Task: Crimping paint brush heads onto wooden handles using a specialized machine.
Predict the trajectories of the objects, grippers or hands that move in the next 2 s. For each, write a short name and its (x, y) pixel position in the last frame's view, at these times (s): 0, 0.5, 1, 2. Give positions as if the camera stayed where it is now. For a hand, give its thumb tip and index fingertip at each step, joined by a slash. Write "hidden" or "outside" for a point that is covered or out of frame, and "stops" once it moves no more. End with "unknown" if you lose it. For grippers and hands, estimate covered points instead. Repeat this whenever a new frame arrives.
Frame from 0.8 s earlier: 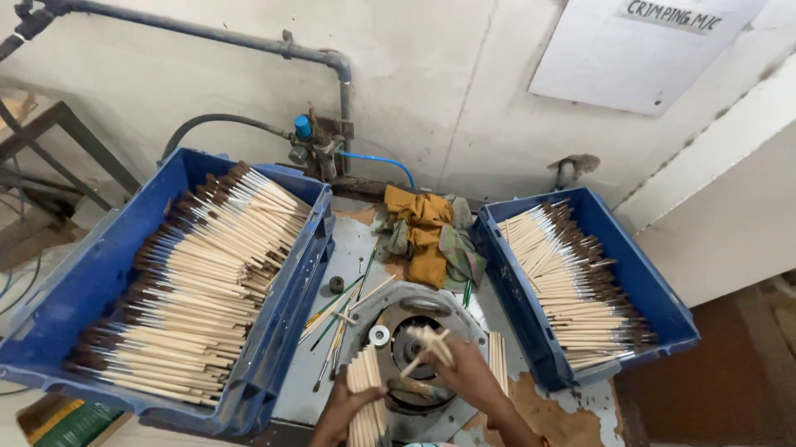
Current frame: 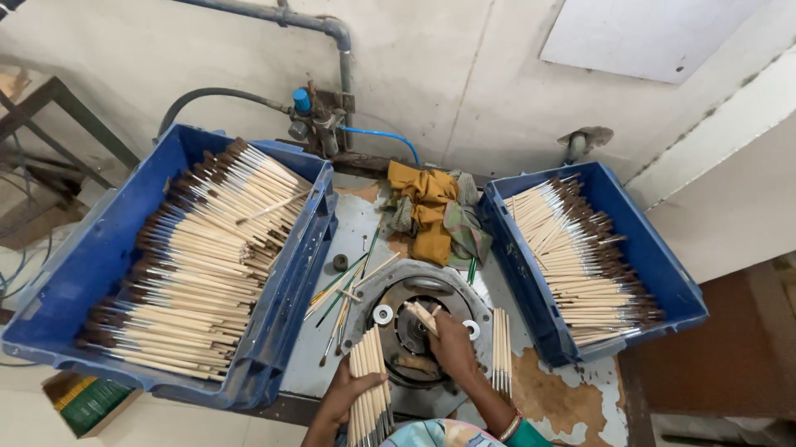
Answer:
small bunch of wooden paint brushes: (425, 319) (413, 355) (427, 330) (522, 352)
left hand: (380, 377)/(371, 356) (402, 384)/(398, 349) (369, 366)/(371, 362) (380, 377)/(376, 361)
right hand: (427, 332)/(429, 320) (409, 367)/(416, 356) (437, 335)/(432, 313) (519, 357)/(528, 354)

